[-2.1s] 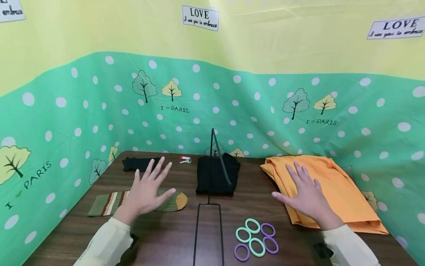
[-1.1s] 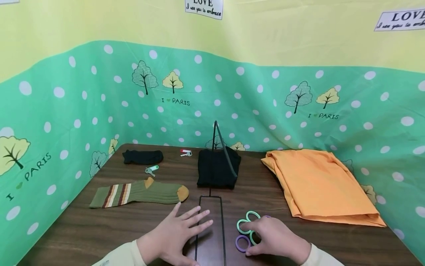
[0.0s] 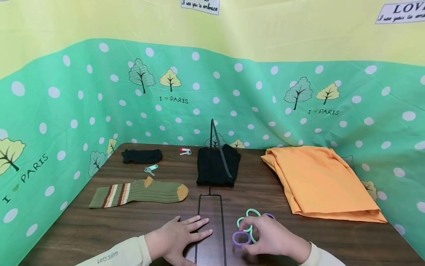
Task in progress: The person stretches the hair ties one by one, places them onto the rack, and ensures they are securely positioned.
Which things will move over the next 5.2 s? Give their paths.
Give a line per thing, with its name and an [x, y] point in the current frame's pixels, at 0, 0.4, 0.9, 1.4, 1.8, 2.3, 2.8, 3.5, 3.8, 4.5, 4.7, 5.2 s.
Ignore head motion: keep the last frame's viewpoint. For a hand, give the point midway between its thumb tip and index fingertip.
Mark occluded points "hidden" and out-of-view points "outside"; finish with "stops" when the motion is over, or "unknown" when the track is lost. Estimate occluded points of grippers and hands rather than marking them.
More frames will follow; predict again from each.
purple hair tie: [242, 238] [241, 226] [247, 215] [224, 165] [219, 151] stops
mint green hair tie: [254, 216] [254, 216] [254, 216] [254, 216] [254, 216] [254, 216] [254, 216] [254, 216] [254, 217] [253, 204] [252, 203] [250, 207]
right hand: [249, 243] [247, 232] [259, 217] [232, 166] [239, 163] [257, 178] [264, 202] [262, 219] [262, 221] [260, 208] stops

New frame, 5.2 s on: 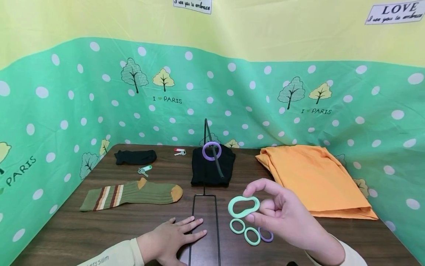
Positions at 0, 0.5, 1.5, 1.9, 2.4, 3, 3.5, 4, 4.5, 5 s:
mint green hair tie: [244, 206] [230, 185] [213, 152] stops
purple hair tie: [263, 219] [263, 219] [263, 219] [263, 219] [263, 219] [263, 219] [263, 219] [259, 214] [246, 213] [241, 211]
right hand: [254, 210] [242, 189] [241, 168] [255, 178] [270, 193] [274, 213] [273, 222] [268, 217] [256, 217] [251, 217]

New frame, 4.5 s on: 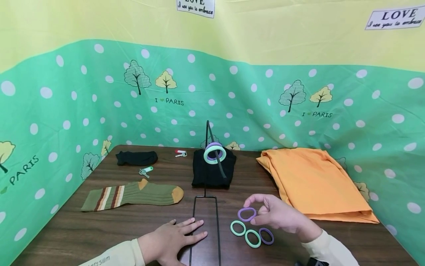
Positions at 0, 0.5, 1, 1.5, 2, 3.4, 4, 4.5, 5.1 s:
purple hair tie: [247, 214] [242, 212] [242, 204] [222, 160] [215, 156] stops
mint green hair tie: [238, 228] [238, 228] [238, 228] [238, 228] [238, 228] [238, 228] [237, 228] [235, 219] [240, 227]
right hand: [257, 218] [252, 217] [252, 207] [230, 166] [238, 175] [243, 231] [245, 232] [241, 223] [251, 229]

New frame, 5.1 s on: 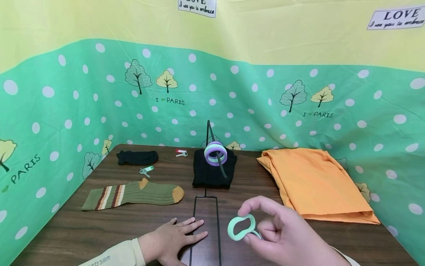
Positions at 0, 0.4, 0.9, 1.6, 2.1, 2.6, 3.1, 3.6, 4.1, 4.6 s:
mint green hair tie: [241, 227] [241, 207] [221, 162] [216, 160] stops
right hand: [251, 229] [253, 208] [231, 166] [238, 172] [243, 191] [248, 206] [256, 222] [260, 238] [262, 243] [258, 242]

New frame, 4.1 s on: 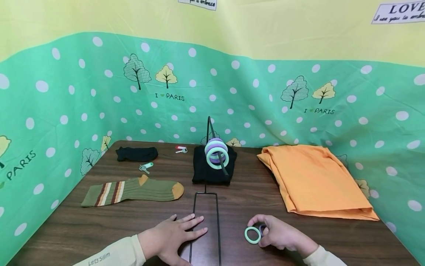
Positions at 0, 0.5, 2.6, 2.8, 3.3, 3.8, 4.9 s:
mint green hair tie: [252, 235] [249, 235] [228, 175] [223, 166] [217, 162] stops
right hand: [262, 240] [258, 239] [238, 180] [232, 172] [237, 173] [246, 181] [259, 196]

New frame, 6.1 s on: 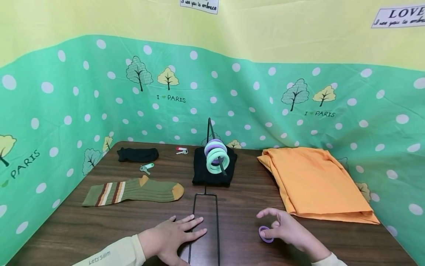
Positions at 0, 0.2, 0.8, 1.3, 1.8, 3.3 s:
purple hair tie: [266, 234] [266, 234] [267, 234] [259, 230] [247, 207] [219, 164]
right hand: [266, 228] [269, 234] [274, 240] [266, 235] [254, 213] unknown

